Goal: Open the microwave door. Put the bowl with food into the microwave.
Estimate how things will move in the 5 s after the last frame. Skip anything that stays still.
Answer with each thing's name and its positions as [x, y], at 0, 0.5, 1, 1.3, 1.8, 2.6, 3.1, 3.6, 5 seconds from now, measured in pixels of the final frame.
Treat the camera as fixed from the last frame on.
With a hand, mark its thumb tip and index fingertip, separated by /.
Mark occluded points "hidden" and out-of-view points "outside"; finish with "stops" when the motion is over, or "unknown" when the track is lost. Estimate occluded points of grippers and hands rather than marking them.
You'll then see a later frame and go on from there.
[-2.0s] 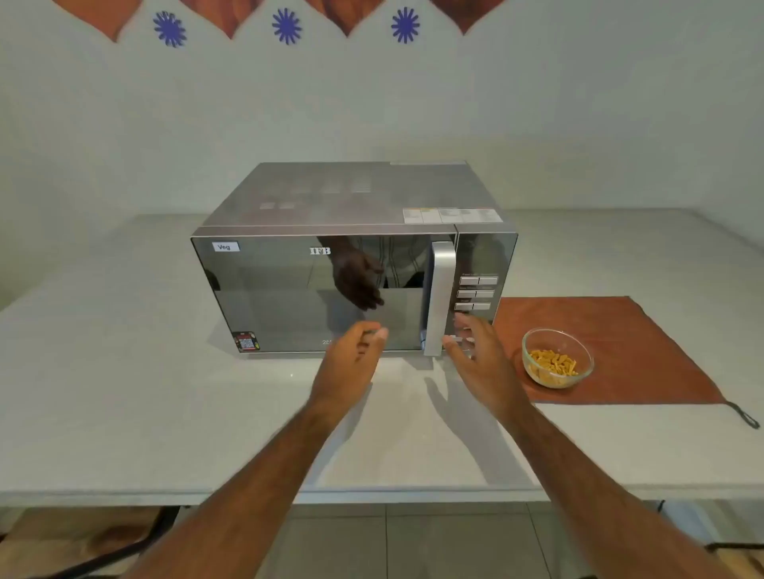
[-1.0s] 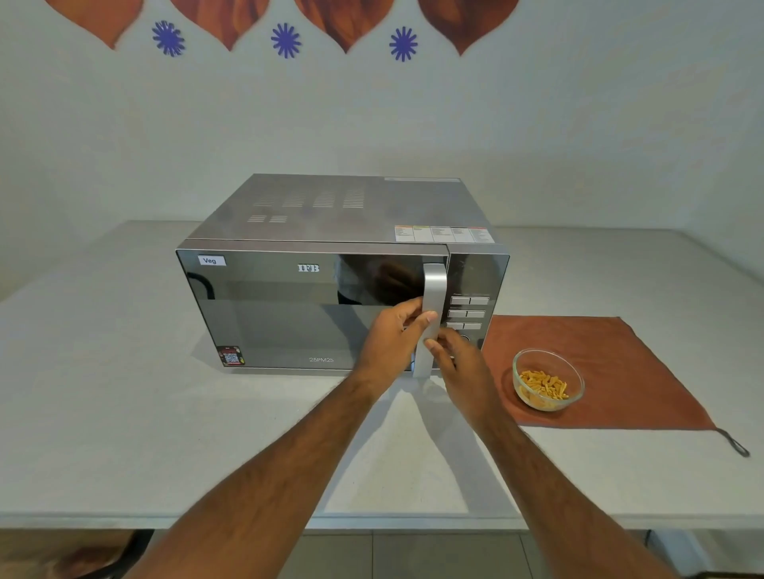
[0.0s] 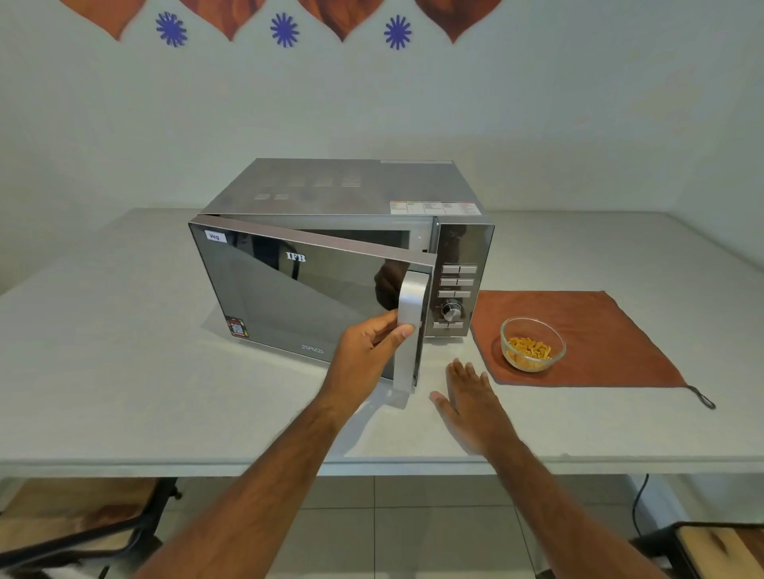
mirrored microwave door with silver handle: [308, 301] [291, 321] [257, 333] [217, 348] [150, 377] [135, 372] stops
left hand: [409, 325]/[408, 308] [366, 374]/[371, 363] [252, 443]/[280, 431] [149, 468]/[189, 447] outside [328, 354]/[314, 318] [355, 395]/[337, 364] [390, 363]/[391, 354] [502, 354]/[499, 355]
right hand: [435, 390]/[452, 361] [436, 393]/[453, 364] [436, 394]/[454, 365] [435, 394]/[453, 365] [435, 394]/[452, 364] [435, 393]/[452, 362] [436, 393]/[453, 362] [466, 352]/[464, 351] [542, 353]/[535, 356]

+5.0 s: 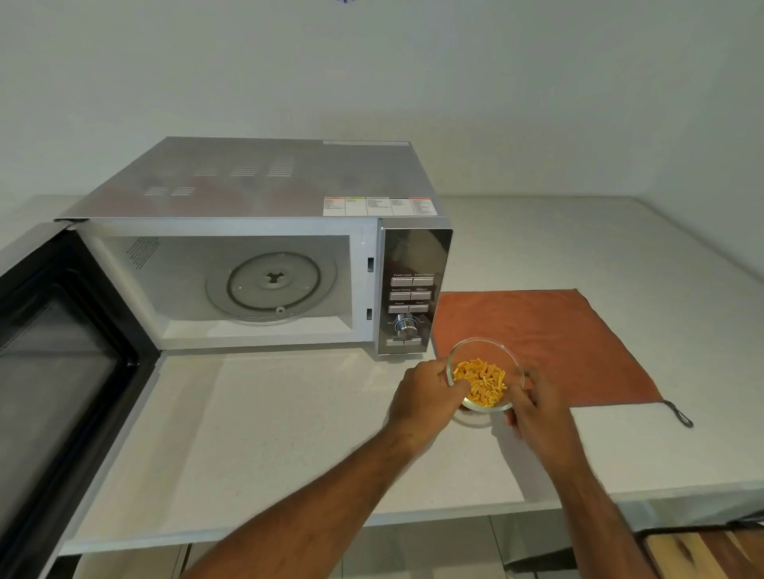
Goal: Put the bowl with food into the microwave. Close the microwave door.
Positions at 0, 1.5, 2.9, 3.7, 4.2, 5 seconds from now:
glass bowl of yellow food: [482, 377] [248, 301] [255, 266] [238, 281] stops
left hand: [464, 380]/[461, 378] [231, 294]/[237, 309] [244, 266]/[249, 273] [238, 350]/[235, 338] [244, 395]/[242, 372] outside
right hand: [509, 377]/[501, 381] [283, 299]/[283, 298] [292, 270]/[295, 257] [330, 375]/[331, 364] [351, 430]/[374, 391] [341, 454]/[376, 400]

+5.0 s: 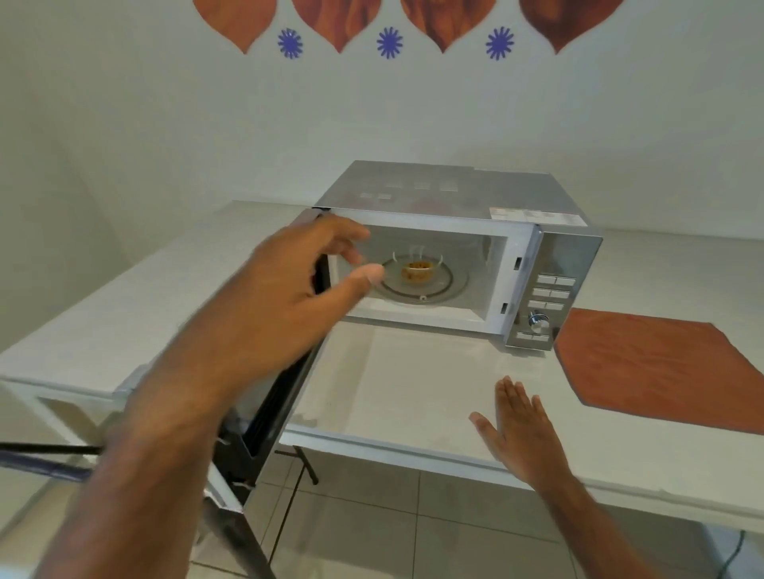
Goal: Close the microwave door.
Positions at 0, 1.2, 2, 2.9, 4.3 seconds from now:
mirrored microwave door with silver handle: [265, 388] [342, 313] [394, 305] [419, 279] [421, 267]
left hand: [377, 263]/[375, 229] [315, 331]/[314, 320] [471, 332]/[484, 345] [522, 278]/[517, 283] [525, 259]/[519, 262]
right hand: [476, 414]/[504, 381] [476, 414]/[504, 380] [497, 395]/[496, 389] [507, 342]/[502, 339] [510, 318]/[505, 317]

